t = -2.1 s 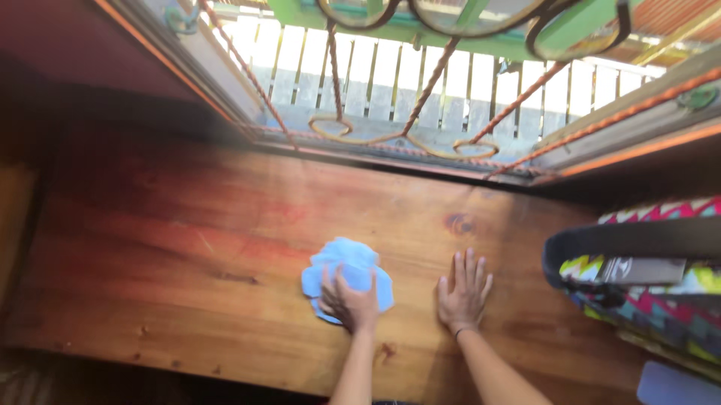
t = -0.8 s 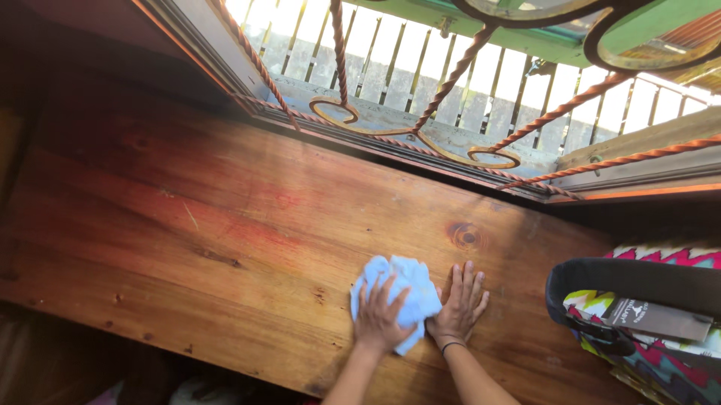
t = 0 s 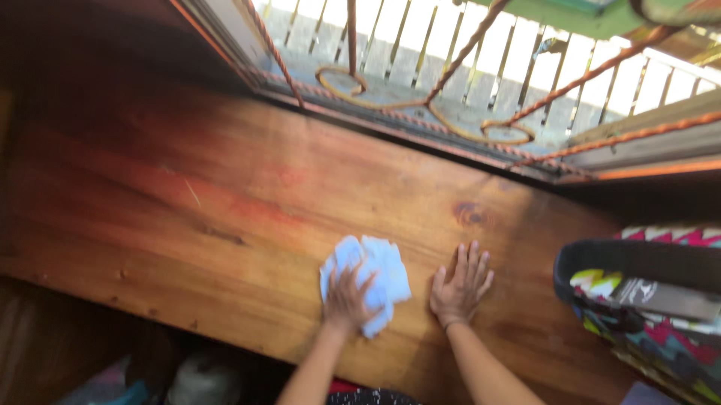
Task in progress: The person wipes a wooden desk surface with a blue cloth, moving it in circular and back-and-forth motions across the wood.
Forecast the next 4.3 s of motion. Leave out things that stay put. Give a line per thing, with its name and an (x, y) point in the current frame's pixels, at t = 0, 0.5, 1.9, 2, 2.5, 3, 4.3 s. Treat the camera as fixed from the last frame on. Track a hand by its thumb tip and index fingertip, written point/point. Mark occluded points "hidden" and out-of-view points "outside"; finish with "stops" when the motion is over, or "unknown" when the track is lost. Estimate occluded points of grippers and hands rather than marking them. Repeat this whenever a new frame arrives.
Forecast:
light blue cloth: (365, 281) (381, 299) (395, 349) (392, 354) (344, 333) (335, 337) (354, 343)
left hand: (388, 303)/(377, 269) (402, 313)/(390, 283) (378, 360)/(379, 320) (354, 342)/(352, 308) (294, 346)/(294, 281) (301, 346)/(316, 295) (311, 351)/(334, 315)
right hand: (442, 271)/(464, 246) (442, 269)/(464, 245) (393, 356)/(417, 320) (366, 382)/(383, 341) (326, 354)/(339, 317) (309, 359)/(322, 318) (317, 361)/(345, 327)

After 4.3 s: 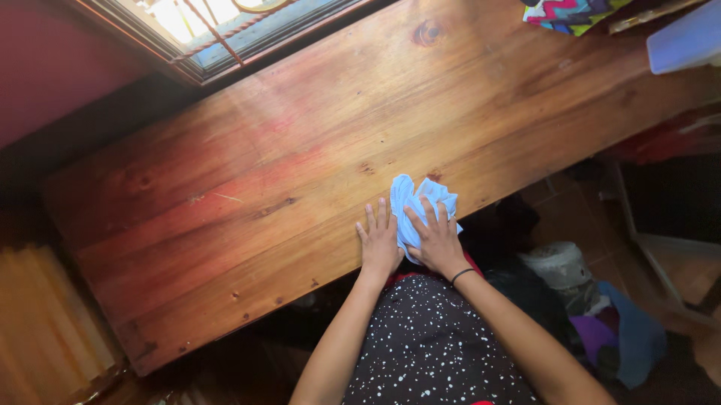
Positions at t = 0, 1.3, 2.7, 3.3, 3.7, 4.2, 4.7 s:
light blue cloth: (421, 214) (458, 169) (443, 187) (441, 189) (441, 166) (439, 174) (439, 175)
left hand: (399, 249)/(392, 212) (416, 234)/(402, 191) stops
right hand: (409, 249)/(406, 208) (448, 200)/(448, 160) (435, 219)/(431, 179) (434, 222)/(427, 182) (429, 198)/(429, 159) (430, 206)/(426, 166) (431, 206)/(427, 166)

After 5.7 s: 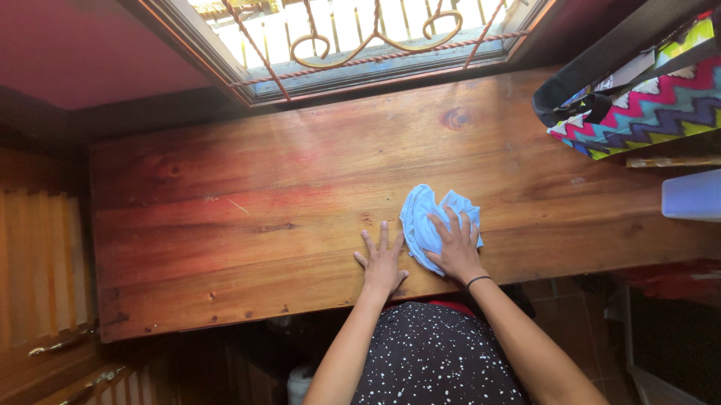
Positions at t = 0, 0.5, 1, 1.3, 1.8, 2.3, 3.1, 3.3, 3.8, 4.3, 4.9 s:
light blue cloth: (439, 227) (439, 227) (440, 230) (439, 241) (473, 227) (473, 227) (624, 223) (584, 222) (541, 189) (417, 221) (352, 266)
left hand: (406, 276)/(402, 232) (406, 275)/(402, 232) (406, 278)/(403, 235) (403, 282)/(399, 237) (402, 276)/(403, 232) (411, 272)/(414, 226) (459, 265)/(472, 224) (465, 262)/(465, 222) (443, 240)/(415, 217) (378, 254)/(351, 227) (336, 262)/(315, 224)
right hand: (425, 253)/(429, 215) (425, 253)/(429, 215) (422, 257)/(429, 218) (422, 268)/(426, 228) (443, 253)/(457, 218) (444, 252)/(460, 216) (570, 238)/(603, 216) (534, 240)/(561, 216) (497, 217)/(506, 189) (404, 253)/(399, 218) (352, 287)/(343, 257)

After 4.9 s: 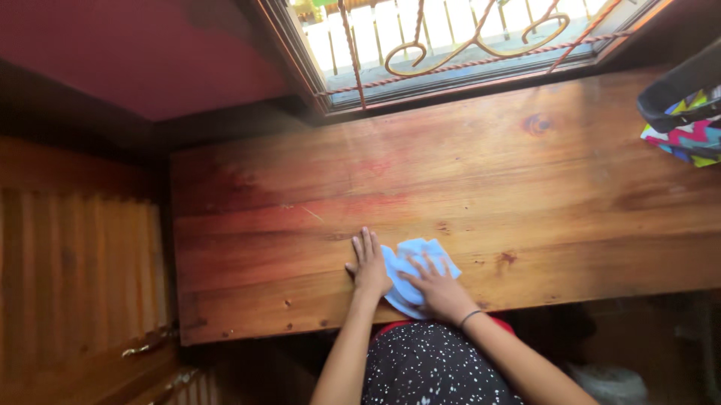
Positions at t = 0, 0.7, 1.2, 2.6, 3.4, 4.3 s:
light blue cloth: (417, 275) (492, 256) (530, 237) (510, 233) (667, 254) (667, 254)
left hand: (391, 270)/(370, 231) (452, 278)/(431, 227) (478, 284)/(454, 226) (459, 258)/(449, 222) (666, 313)/(714, 287) outside
right hand: (411, 296)/(402, 265) (464, 284)/(466, 244) (487, 265)/(493, 225) (471, 272)/(470, 233) (652, 305)/(706, 283) outside

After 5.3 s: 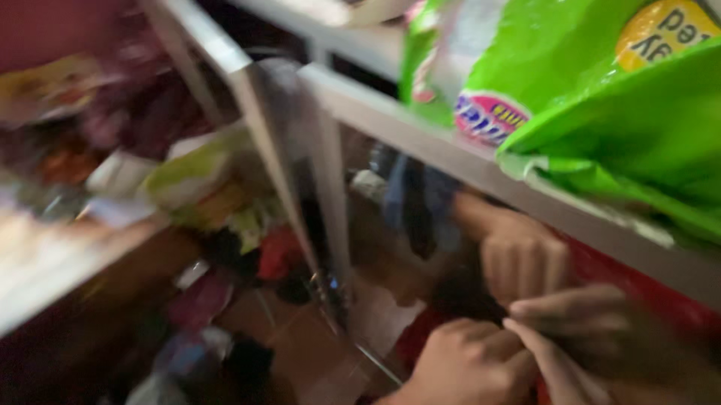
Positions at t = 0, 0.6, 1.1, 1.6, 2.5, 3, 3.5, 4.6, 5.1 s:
left hand: (517, 375)/(508, 357) (540, 388)/(525, 398) (520, 390)/(509, 371) outside/(507, 373) (552, 346)/(530, 314) (483, 371)/(463, 347) outside/(429, 400) outside outside
right hand: (530, 346)/(512, 317) (523, 365)/(502, 337) (508, 361)/(484, 327) (519, 383)/(485, 340) (530, 306)/(509, 282) (462, 339)/(442, 323) outside/(409, 399) outside outside/(228, 402)

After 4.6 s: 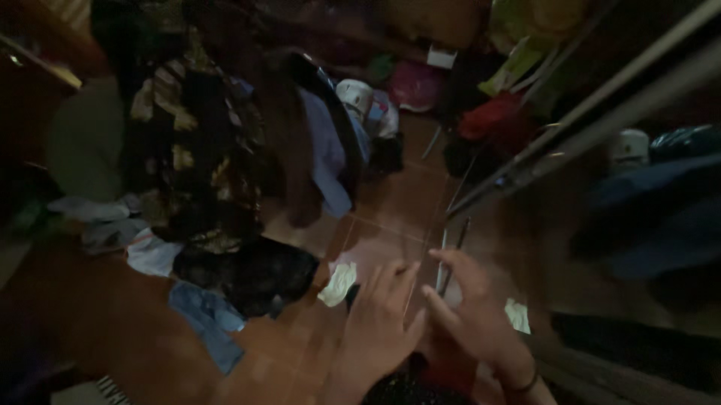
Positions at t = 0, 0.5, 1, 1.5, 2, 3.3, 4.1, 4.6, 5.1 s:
left hand: (424, 312)/(415, 265) (394, 216)/(387, 169) (370, 133)/(366, 89) (330, 124)/(331, 75) (325, 112)/(325, 65) outside/(419, 1) outside outside outside
right hand: (426, 289)/(435, 252) (423, 228)/(439, 198) (393, 131)/(411, 102) (347, 119)/(364, 91) (331, 88)/(346, 64) outside outside outside outside

